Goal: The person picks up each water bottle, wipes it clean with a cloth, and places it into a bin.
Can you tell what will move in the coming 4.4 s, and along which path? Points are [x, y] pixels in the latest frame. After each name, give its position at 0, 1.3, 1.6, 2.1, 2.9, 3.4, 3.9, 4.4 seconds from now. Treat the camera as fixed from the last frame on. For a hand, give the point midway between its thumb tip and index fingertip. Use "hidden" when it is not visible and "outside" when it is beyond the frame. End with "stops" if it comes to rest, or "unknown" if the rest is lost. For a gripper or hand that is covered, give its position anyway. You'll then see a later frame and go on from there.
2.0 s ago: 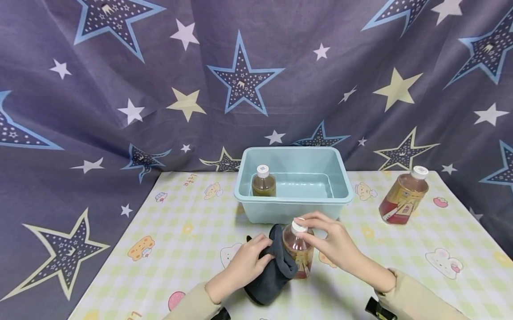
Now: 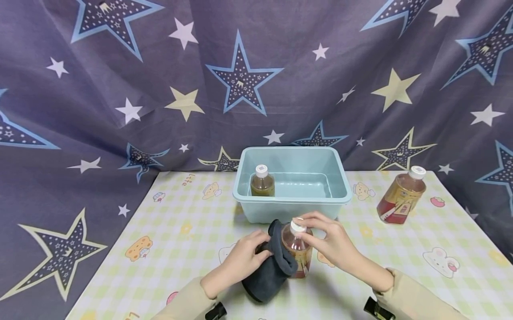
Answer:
dark gray cloth: [270, 265] [267, 271] [267, 277] [266, 278] [271, 261] [271, 264] [269, 272] [266, 279]
left hand: [267, 246] [266, 251] [266, 258] [266, 259] [268, 244] [267, 248] [267, 254] [266, 260]

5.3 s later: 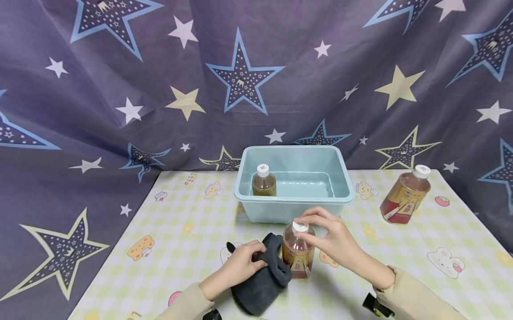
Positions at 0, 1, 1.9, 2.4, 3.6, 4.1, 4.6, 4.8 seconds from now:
dark gray cloth: [264, 279] [256, 272] [257, 272] [262, 263] [270, 265] [268, 273] [266, 279] [266, 280]
left hand: [262, 258] [251, 254] [251, 253] [254, 246] [266, 248] [265, 254] [266, 259] [265, 260]

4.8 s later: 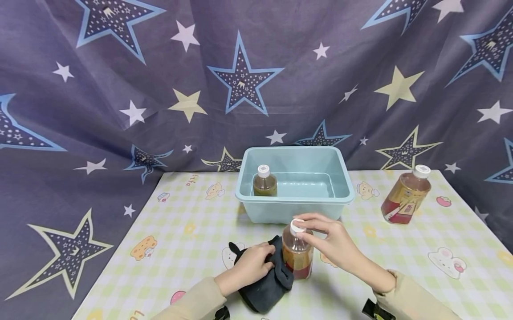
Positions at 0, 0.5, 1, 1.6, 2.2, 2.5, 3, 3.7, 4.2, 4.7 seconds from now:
dark gray cloth: [267, 279] [267, 277] [272, 265] [272, 265] [268, 273] [267, 278] [266, 279] [273, 263] [273, 268] [270, 277]
left hand: [267, 260] [267, 258] [267, 248] [266, 248] [267, 255] [267, 259] [267, 259] [267, 247] [266, 251] [267, 258]

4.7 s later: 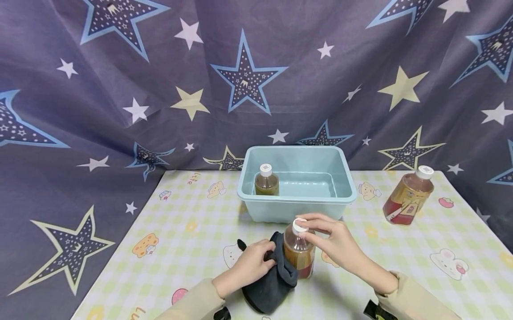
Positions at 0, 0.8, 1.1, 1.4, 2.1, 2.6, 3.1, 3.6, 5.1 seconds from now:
dark gray cloth: [271, 276] [269, 280] [264, 278] [260, 275] [259, 273] [259, 273] [259, 272] [260, 269] [271, 255]
left hand: [268, 258] [267, 259] [260, 258] [256, 256] [254, 254] [254, 254] [254, 254] [253, 250] [267, 237]

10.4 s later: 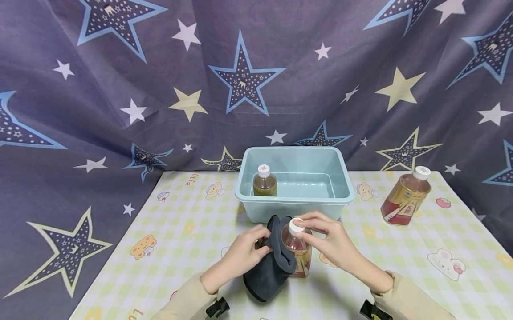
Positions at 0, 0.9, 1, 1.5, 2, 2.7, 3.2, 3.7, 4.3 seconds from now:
dark gray cloth: [270, 262] [266, 275] [266, 276] [265, 278] [259, 274] [256, 271] [256, 271] [257, 271] [260, 265]
left hand: [264, 245] [265, 255] [265, 256] [263, 257] [257, 255] [252, 253] [252, 253] [252, 253] [252, 248]

